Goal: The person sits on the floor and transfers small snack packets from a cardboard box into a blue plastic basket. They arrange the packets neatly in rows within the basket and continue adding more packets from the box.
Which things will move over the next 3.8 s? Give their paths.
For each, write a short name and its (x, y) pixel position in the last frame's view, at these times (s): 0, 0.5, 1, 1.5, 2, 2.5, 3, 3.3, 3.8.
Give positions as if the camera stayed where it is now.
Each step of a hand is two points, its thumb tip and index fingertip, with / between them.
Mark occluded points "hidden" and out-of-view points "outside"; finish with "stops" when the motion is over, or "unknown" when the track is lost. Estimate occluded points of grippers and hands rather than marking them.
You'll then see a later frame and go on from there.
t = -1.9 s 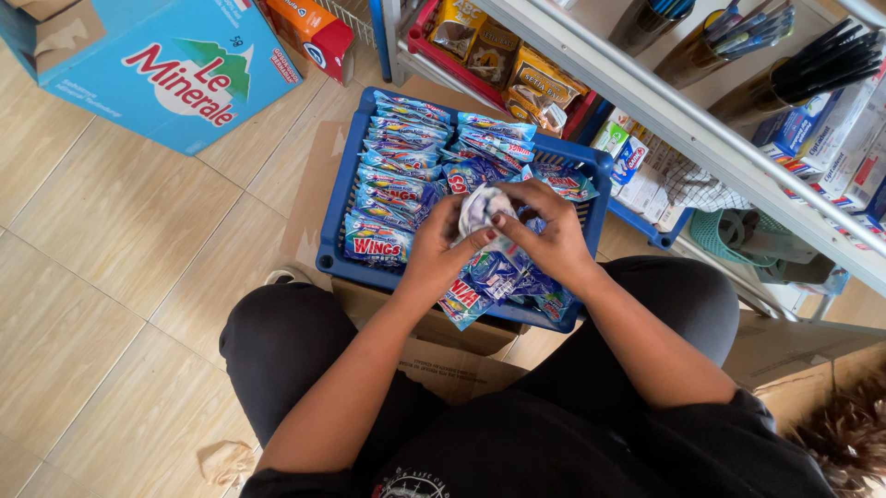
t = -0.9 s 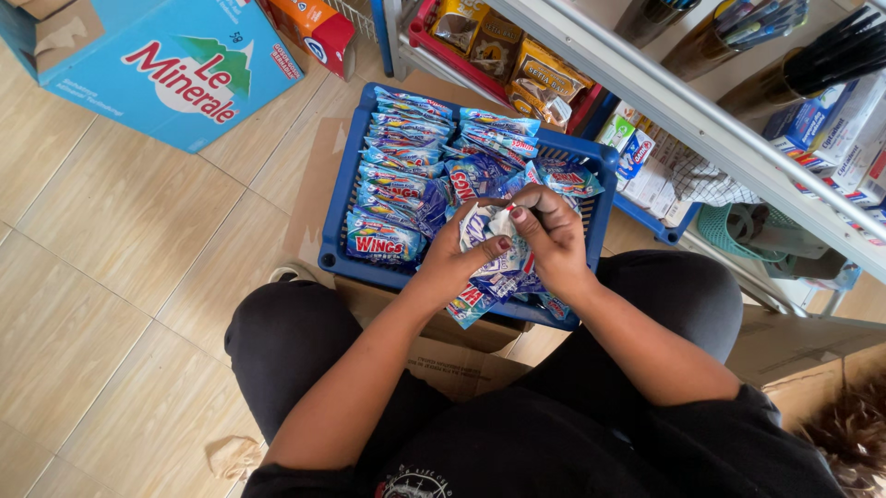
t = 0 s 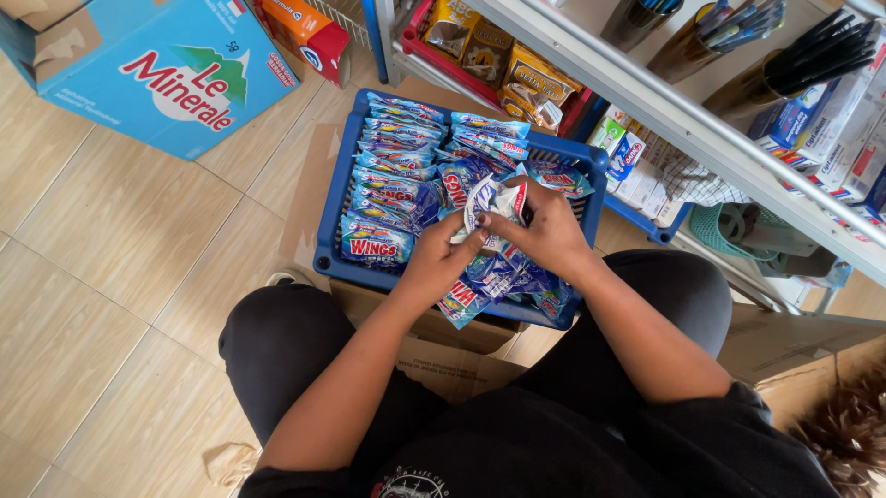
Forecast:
white Ekonomi packet: (493, 210) (493, 211) (469, 224) (463, 223) (455, 224) (455, 226) (466, 219) (477, 223) (472, 236)
left hand: (482, 235)/(489, 218) (482, 239)/(491, 219) (470, 224)/(469, 209) (466, 219)/(473, 211) (442, 208)/(459, 204) (436, 211)/(457, 205) (453, 205)/(463, 200) (472, 220)/(470, 206) (464, 222)/(462, 221)
right hand: (485, 221)/(497, 198) (497, 214)/(492, 202) (497, 211)/(499, 222) (491, 228)/(489, 238) (488, 234)/(482, 250) (497, 231)/(486, 252) (506, 202)/(492, 197) (480, 226)/(482, 204) (490, 231)/(481, 214)

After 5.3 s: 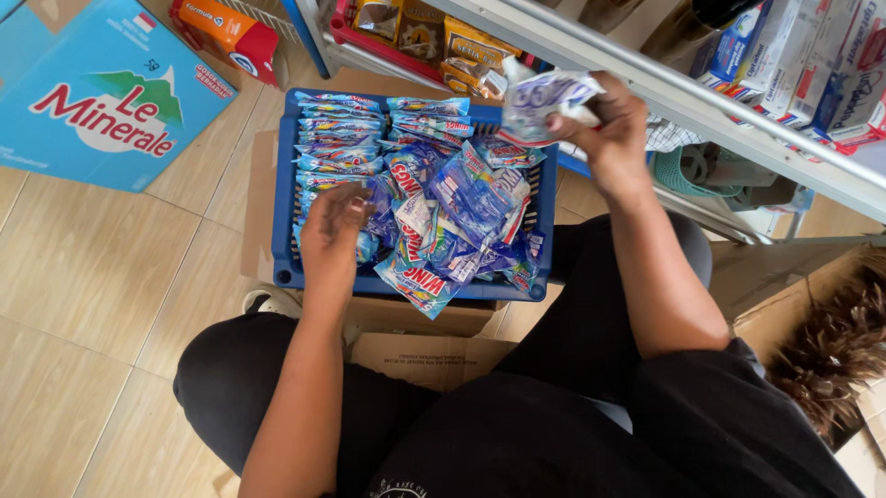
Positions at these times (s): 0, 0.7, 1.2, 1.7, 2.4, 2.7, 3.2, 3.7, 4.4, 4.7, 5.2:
white Ekonomi packet: (547, 105) (518, 136) hidden hidden (489, 150) stops
blue Wings packet: (471, 194) (471, 194) (471, 194) (478, 165) (432, 202) (326, 152) (330, 173) (384, 178) (418, 198) (281, 175) (302, 186)
blue Wings packet: hidden hidden hidden (447, 237) (447, 237) (447, 237) (445, 196) (478, 191) (422, 241) (296, 186) (315, 198)
blue Wings packet: hidden hidden hidden hidden hidden hidden hidden hidden hidden (451, 202) (467, 153)
left hand: (358, 204)/(358, 187) (369, 210)/(367, 196) (366, 211)/(363, 197) (365, 208)/(366, 194) (408, 223)/(408, 208) (318, 202)/(319, 182) (306, 198)/(314, 183) (365, 210)/(372, 195) (412, 231)/(409, 207) (279, 194)/(277, 173) (304, 200)/(301, 183)
right hand: (545, 123)/(559, 98) (524, 156)/(530, 125) (488, 177)/(484, 150) (494, 163)/(493, 154) (451, 201)/(446, 194) (447, 203)/(443, 173) (450, 272)/(443, 207) (510, 176)/(490, 152) (441, 228)/(437, 201) (481, 181)/(480, 149) (486, 167)/(478, 150)

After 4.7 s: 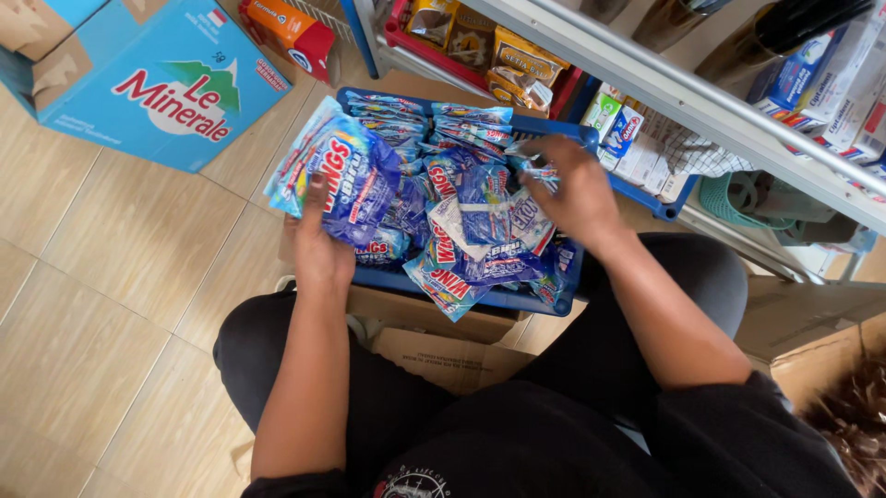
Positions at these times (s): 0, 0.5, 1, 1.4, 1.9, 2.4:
blue Wings packet: (327, 166) (344, 178) (440, 209) (401, 200) (412, 197) hidden
blue Wings packet: (341, 176) (357, 188) (440, 225) (410, 211) (419, 209) hidden
blue Wings packet: (485, 202) (503, 156) (487, 241) (461, 205) (476, 221) (426, 207)
left hand: (324, 183)/(323, 164) (346, 190)/(344, 174) (453, 234)/(447, 213) (431, 216)/(426, 199) (430, 218)/(433, 201) (410, 210)/(403, 184)
right hand: (515, 183)/(517, 151) (521, 170)/(514, 154) (473, 226)/(477, 196) (480, 208)/(473, 186) (490, 209)/(485, 201) (488, 193)/(486, 161)

